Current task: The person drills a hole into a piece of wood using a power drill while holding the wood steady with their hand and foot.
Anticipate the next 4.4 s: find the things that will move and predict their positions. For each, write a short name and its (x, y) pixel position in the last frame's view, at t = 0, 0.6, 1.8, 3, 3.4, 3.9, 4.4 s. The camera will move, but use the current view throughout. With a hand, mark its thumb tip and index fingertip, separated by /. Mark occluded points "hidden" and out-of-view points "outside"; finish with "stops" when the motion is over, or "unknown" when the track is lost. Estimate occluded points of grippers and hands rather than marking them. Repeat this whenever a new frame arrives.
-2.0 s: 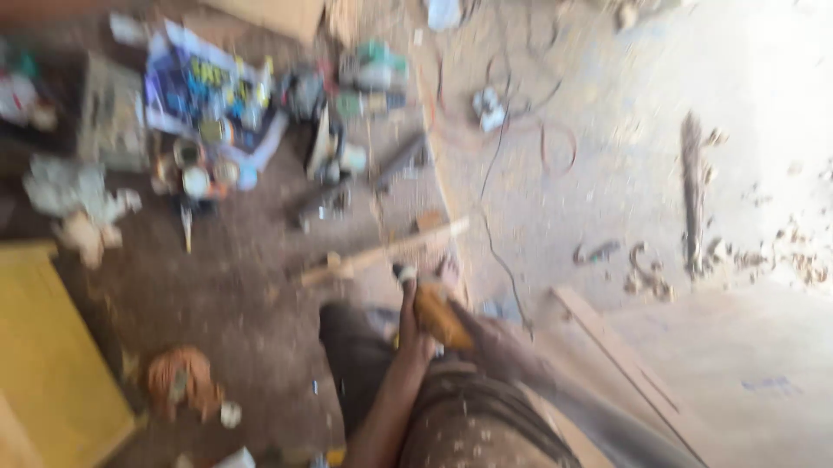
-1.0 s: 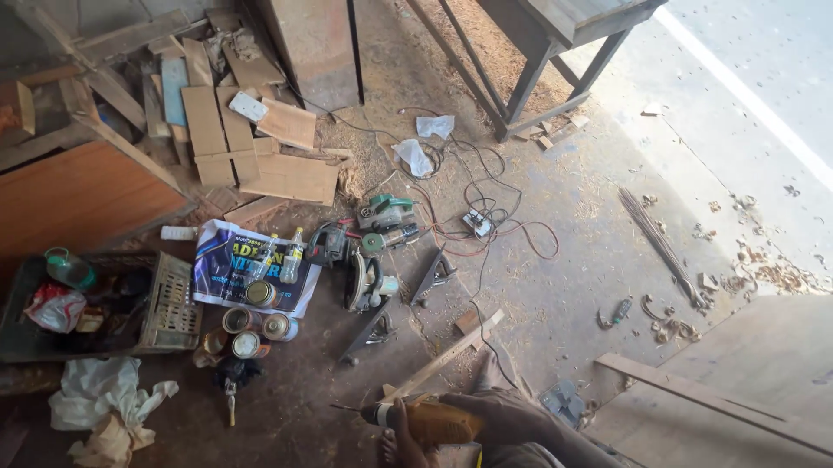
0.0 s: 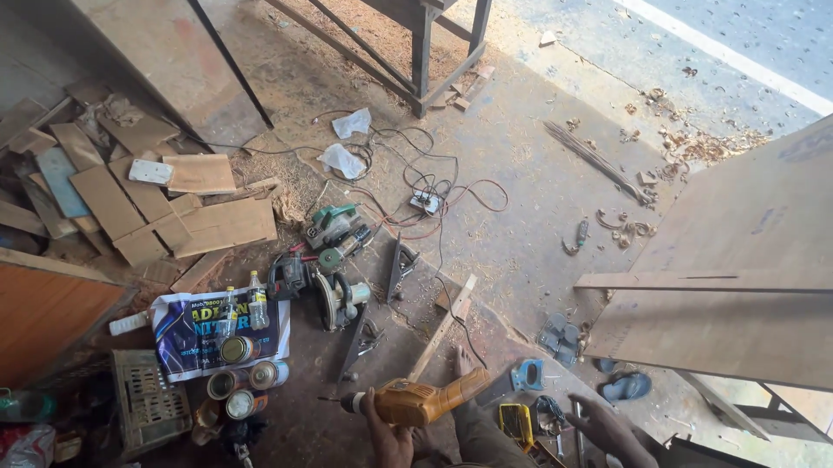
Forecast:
orange corded power drill: (410, 402) (446, 393) (589, 446) (587, 413) (584, 391) stops
left hand: (366, 396)/(383, 388) (403, 383)/(419, 377) (561, 417)/(556, 420) outside outside outside outside
right hand: (562, 414)/(565, 390) (587, 435)/(585, 412) outside/(602, 429) (610, 436)/(596, 400) (607, 415)/(597, 382) (602, 411)/(593, 377) (602, 414)/(590, 379)

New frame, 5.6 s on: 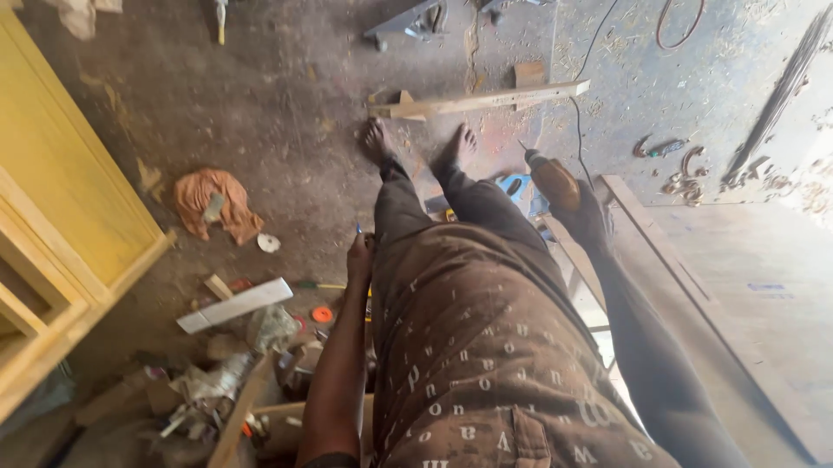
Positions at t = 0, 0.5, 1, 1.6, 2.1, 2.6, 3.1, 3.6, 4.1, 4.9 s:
orange corded power drill: (554, 182) (533, 169) (542, 160) (530, 142) (562, 153) (709, 130) (665, 125) (590, 142) (568, 159) (519, 146)
left hand: (371, 231)/(372, 232) (411, 199)/(409, 194) (533, 171)/(516, 167) (557, 155)/(514, 129) (538, 148)/(519, 149) (486, 152)/(476, 135) (475, 154)/(465, 145) (518, 152)/(508, 141) (557, 174)/(534, 161) (541, 156)/(504, 143)
right hand: (551, 207)/(571, 182) (528, 197)/(555, 169) (538, 185)/(557, 163) (525, 171)/(542, 158) (558, 184)/(583, 158) (704, 163)/(733, 141) (667, 164)/(694, 126) (593, 177)/(613, 143) (567, 188)/(590, 163) (521, 174)/(538, 155)

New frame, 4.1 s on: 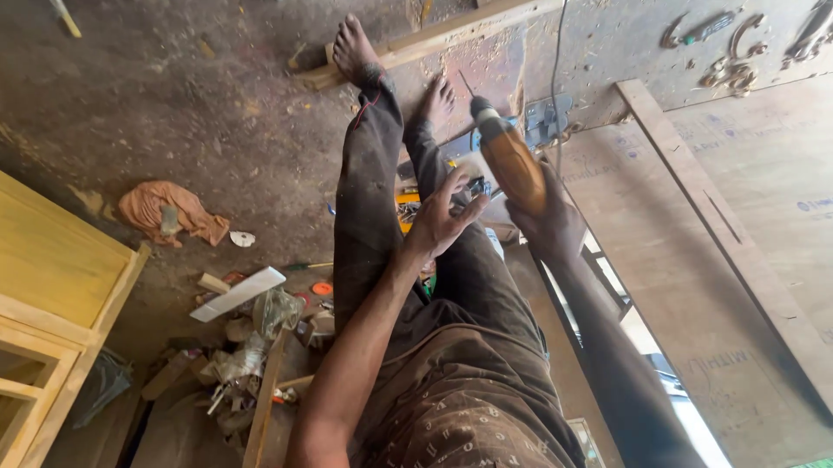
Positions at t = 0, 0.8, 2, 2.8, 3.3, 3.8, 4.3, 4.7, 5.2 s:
orange corded power drill: (510, 161) (447, 132) (455, 125) (454, 122) (447, 119) (446, 118) (451, 122) (455, 121) (444, 119)
left hand: (484, 203)/(463, 164) (477, 149)/(427, 127) (490, 144)/(435, 119) (489, 139)/(433, 113) (478, 132)/(425, 112) (474, 130)/(427, 111) (487, 143)/(429, 112) (481, 137)/(433, 112) (468, 129)/(421, 113)
right hand: (508, 207)/(544, 163) (454, 175)/(478, 139) (456, 169)/(481, 142) (453, 166)/(478, 141) (450, 162)/(477, 128) (447, 164)/(477, 131) (448, 162)/(470, 135) (453, 166)/(481, 130) (450, 157)/(471, 121)

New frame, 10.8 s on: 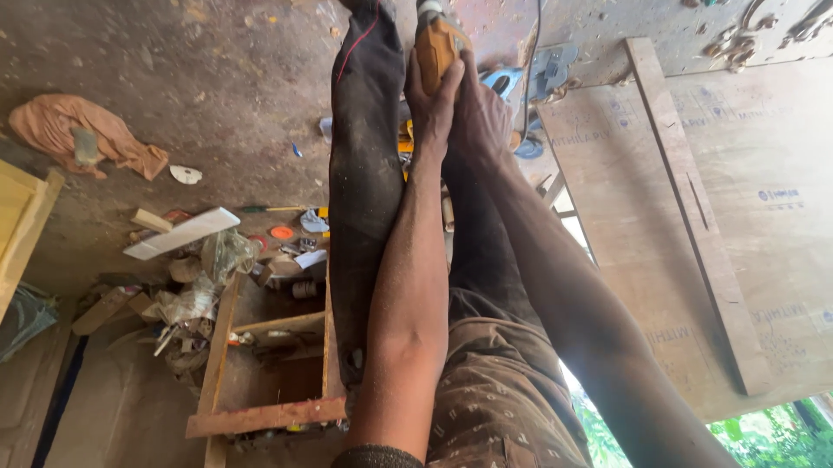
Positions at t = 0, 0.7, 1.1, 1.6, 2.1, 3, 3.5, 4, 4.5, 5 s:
left hand: (456, 65)/(416, 47) (471, 85)/(417, 44) (460, 77)/(410, 50) (458, 74)/(411, 51) (461, 73)/(412, 50) (455, 63)/(415, 46) (472, 87)/(417, 43) (466, 76)/(416, 41) (462, 73)/(409, 44) (459, 70)/(410, 46)
right hand: (451, 99)/(470, 55) (436, 110)/(473, 78) (442, 104)/(468, 61) (442, 103)/(471, 59) (444, 104)/(471, 57) (447, 107)/(469, 52) (433, 111)/(468, 85) (432, 103)/(467, 71) (438, 99)/(465, 63) (441, 101)/(469, 60)

